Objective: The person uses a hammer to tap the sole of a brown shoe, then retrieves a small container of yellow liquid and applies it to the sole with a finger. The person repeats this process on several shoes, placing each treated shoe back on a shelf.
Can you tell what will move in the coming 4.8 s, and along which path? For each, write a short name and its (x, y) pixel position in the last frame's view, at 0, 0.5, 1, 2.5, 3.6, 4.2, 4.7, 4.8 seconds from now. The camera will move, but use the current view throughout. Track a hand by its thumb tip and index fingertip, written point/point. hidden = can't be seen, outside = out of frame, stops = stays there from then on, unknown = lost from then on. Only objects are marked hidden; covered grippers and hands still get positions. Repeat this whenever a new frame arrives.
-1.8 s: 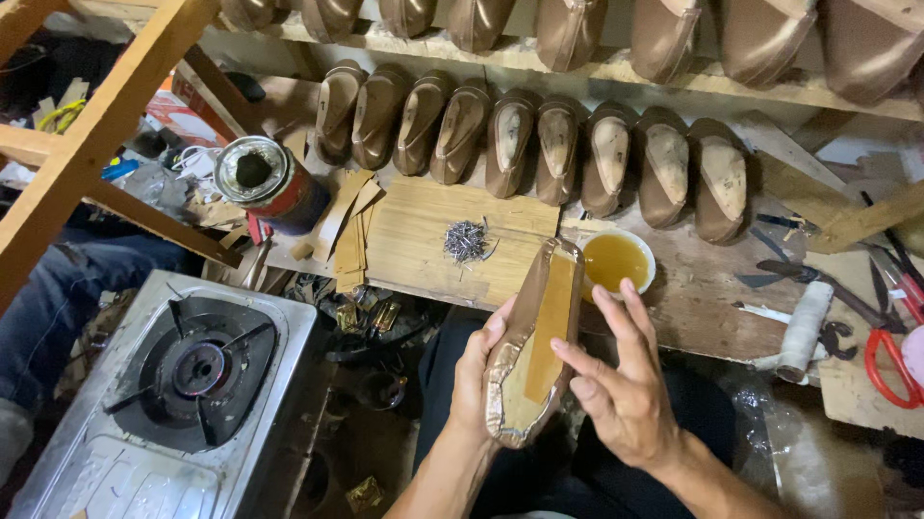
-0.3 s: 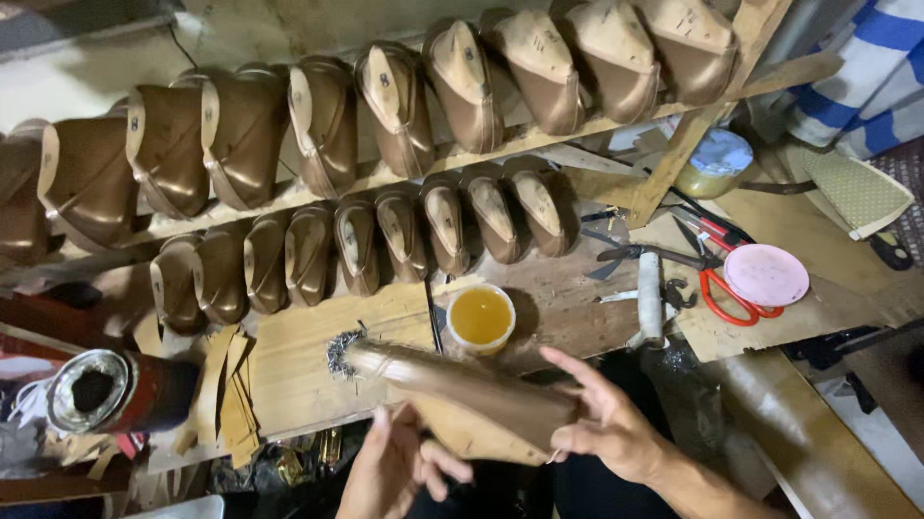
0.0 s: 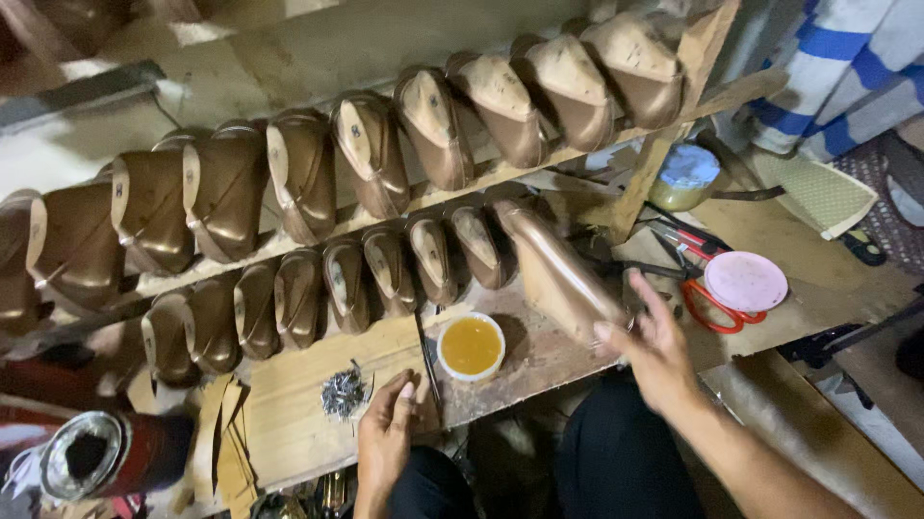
bronze shoe on wooden last: (563, 281) (569, 207) (576, 214) (563, 196) stops
bronze shoe on wooden last: (519, 229) (519, 229) (519, 229) (431, 424) (460, 483) (452, 484) (412, 505) (405, 518)
left hand: (406, 391)/(409, 374) (405, 386)/(405, 370) (406, 391)/(407, 377) (426, 463)/(416, 398) (404, 471)/(440, 423) (389, 476)/(430, 421) (354, 504)/(384, 456) outside/(379, 476)
right hand: (604, 329)/(631, 276) (564, 215)/(603, 183) (584, 236)/(622, 199) (516, 417)/(501, 373) (486, 375)/(484, 325) (468, 455)/(442, 419) (423, 442)/(407, 415) (376, 433)/(363, 404)

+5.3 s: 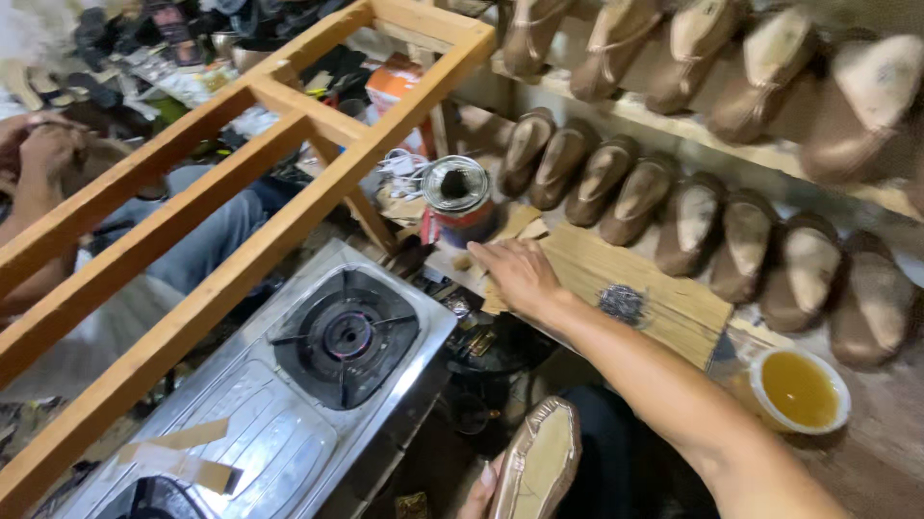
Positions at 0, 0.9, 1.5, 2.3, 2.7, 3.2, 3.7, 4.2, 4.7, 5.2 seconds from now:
bronze shoe on wooden last: (536, 469) (556, 454) (619, 471) (652, 501) (642, 496) (635, 492) (591, 497) (671, 515) outside outside
tan cardboard strip: hidden (606, 406) (623, 475) (667, 504) (657, 490) (649, 487) (596, 489) (682, 513) (704, 516) outside
left hand: (494, 454)/(538, 426) (519, 425)/(564, 392) (590, 439)/(623, 399) (634, 471)/(653, 422) (619, 453)/(651, 425) (605, 443)/(637, 425) (565, 447)/(595, 436) (648, 466)/(684, 442) (670, 478)/(698, 448) (679, 512)/(707, 474)
right hand: (493, 268)/(468, 242) (633, 367)/(644, 304) (655, 445)/(675, 393) (682, 470)/(759, 434) (651, 499)/(706, 436) outside/(670, 476) (763, 441)/(802, 404) outside outside outside/(726, 518)

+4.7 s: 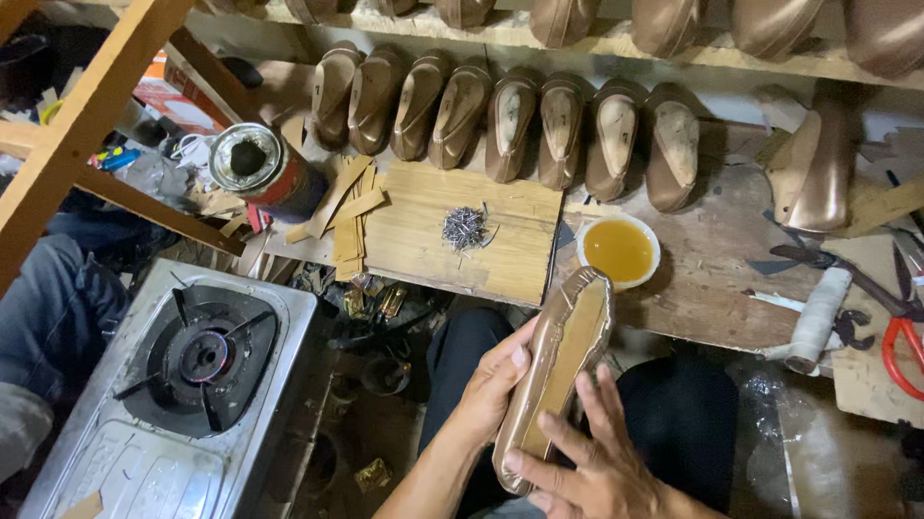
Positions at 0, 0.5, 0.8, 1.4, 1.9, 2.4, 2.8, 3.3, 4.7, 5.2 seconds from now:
bronze shoe on wooden last: (553, 379) (560, 407) (542, 394) (520, 392) (551, 403) (552, 405) (555, 407) (551, 400) (518, 339) (541, 334)
tan cardboard strip: (562, 372) (573, 405) (553, 392) (529, 387) (565, 405) (574, 409) hidden hidden (530, 336) (561, 324)
left hand: (521, 352)/(553, 316) (531, 378)/(563, 335) (509, 378)/(530, 323) (483, 342)/(519, 305) (526, 363)/(560, 316) (533, 387)/(561, 324) (543, 402)/(563, 331) (534, 382)/(558, 321) (468, 335)/(501, 298) (502, 338)/(524, 296)
right hand: (533, 489)/(512, 459) (585, 402)/(563, 368) (612, 353)/(597, 324) (615, 300)/(622, 306) (571, 389)/(555, 349) (591, 377)/(573, 344) (609, 356)/(596, 324) (582, 374)/(568, 343) (616, 283)/(631, 263) (530, 439)/(515, 388)

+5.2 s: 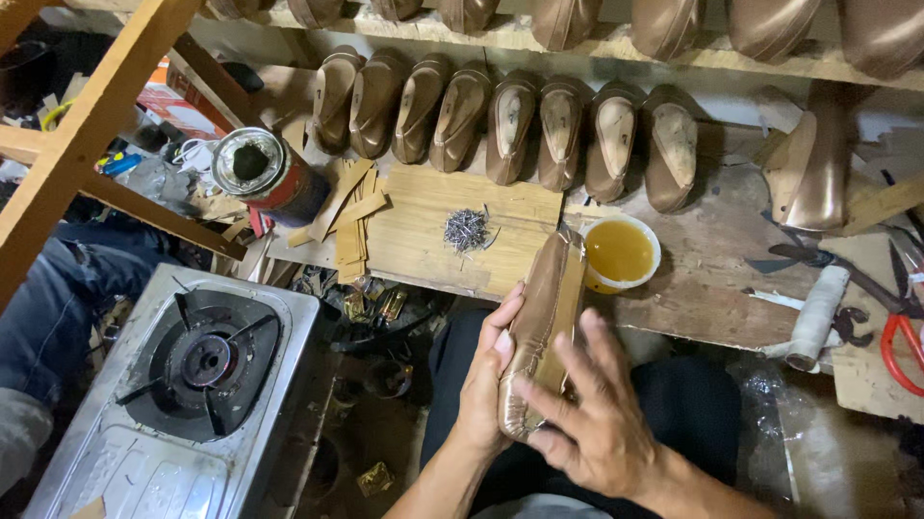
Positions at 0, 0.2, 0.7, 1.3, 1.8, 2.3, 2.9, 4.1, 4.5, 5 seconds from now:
bronze shoe on wooden last: (541, 334) (541, 336) (545, 338) (539, 340) (537, 344) (530, 339) (533, 339) (519, 358) (528, 364) (552, 366)
tan cardboard strip: (562, 324) (561, 327) (567, 329) (560, 330) (555, 336) (546, 333) (547, 331) (528, 357) (538, 368) (570, 369)
left hand: (503, 339)/(524, 298) (505, 340)/(524, 298) (508, 339)/(528, 299) (506, 328)/(522, 296) (496, 324)/(521, 304) (487, 320)/(516, 302) (485, 319)/(517, 298) (479, 358)/(497, 304) (492, 346)/(515, 308) (520, 352)/(541, 312)
right hand: (532, 439)/(517, 389) (545, 434)/(524, 395) (544, 429)/(526, 394) (539, 443)/(519, 412) (531, 443)/(511, 413) (533, 442)/(514, 413) (543, 445)/(523, 416) (610, 290)/(631, 250) (629, 312)/(621, 298) (591, 368)/(570, 326)

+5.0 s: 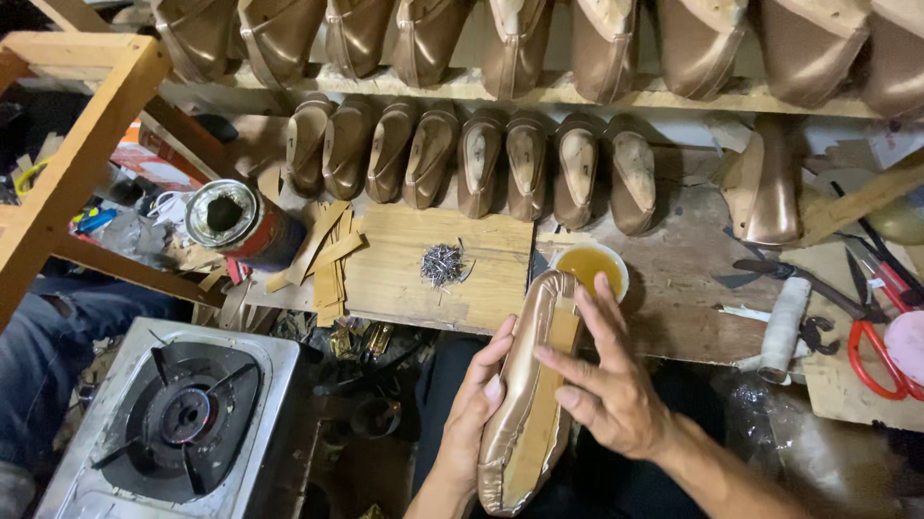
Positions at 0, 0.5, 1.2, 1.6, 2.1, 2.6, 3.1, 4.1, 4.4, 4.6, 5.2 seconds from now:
bronze shoe on wooden last: (528, 392) (522, 373) (512, 374) (519, 386) (521, 411) (524, 418) (526, 414) (488, 419) (492, 421) stops
tan cardboard strip: (546, 394) (541, 362) (533, 362) (540, 375) (541, 415) (546, 426) (548, 426) (494, 431) (498, 431) (515, 433) (503, 424)
left hand: (496, 381)/(516, 338) (492, 368)/(499, 326) (489, 373)/(490, 331) (491, 388)/(497, 340) (489, 409)/(510, 363) (495, 424)/(516, 380) (500, 426)/(518, 381) (442, 414)/(485, 372) (448, 418)/(486, 376) (462, 419)/(491, 378) (457, 410)/(497, 370)
right hand: (565, 392)/(541, 351) (532, 444)/(516, 407) (527, 457)/(508, 428) (538, 436)/(521, 408) (552, 413)/(532, 390) (572, 372)/(561, 344) (578, 361)/(569, 331) (584, 314)/(602, 288) (588, 327)/(592, 317) (563, 370)/(554, 332) (575, 377)/(549, 339)

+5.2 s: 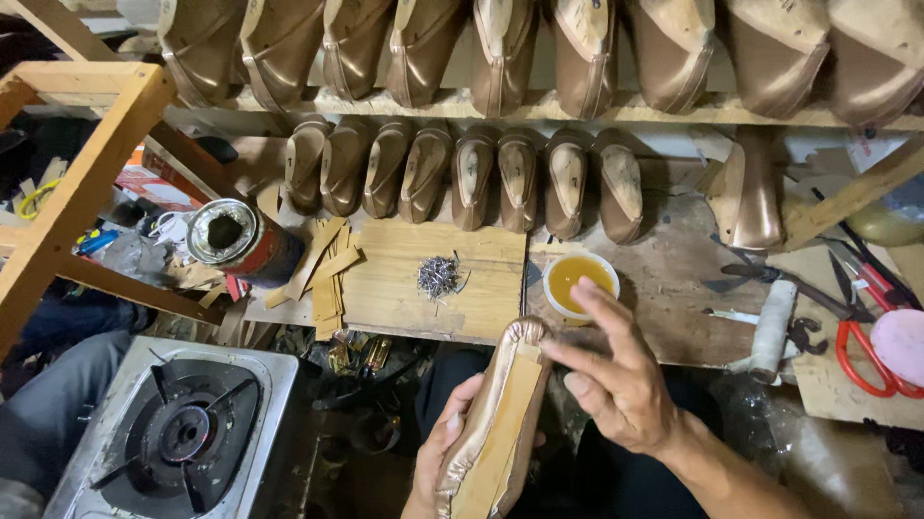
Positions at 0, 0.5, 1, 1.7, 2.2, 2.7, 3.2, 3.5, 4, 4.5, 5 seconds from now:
bronze shoe on wooden last: (495, 424) (508, 424) (504, 419) (491, 409) (506, 411) (508, 398) (498, 392) (497, 390) (489, 441) (558, 368) (695, 203)
tan cardboard strip: (501, 431) (523, 433) (517, 429) (498, 408) (515, 409) (518, 397) (510, 385) (508, 383) (500, 447) hidden hidden
left hand: (455, 418)/(493, 379) (475, 418)/(501, 380) (471, 405)/(499, 367) (449, 386)/(481, 354) (466, 390)/(496, 355) (469, 384)/(490, 345) (465, 377)/(479, 345) (461, 373)/(478, 345) (438, 374)/(530, 391) (469, 333)/(515, 345) (505, 292)/(503, 289)
right hand: (568, 381)/(542, 344) (549, 380)/(538, 351) (544, 404)/(527, 374) (577, 309)/(592, 277) (575, 374)/(542, 345) (544, 407)/(526, 353) (531, 479)/(515, 423) (529, 480)/(515, 429) (591, 456)/(596, 350) (635, 439)/(654, 348) (689, 256)/(764, 217)

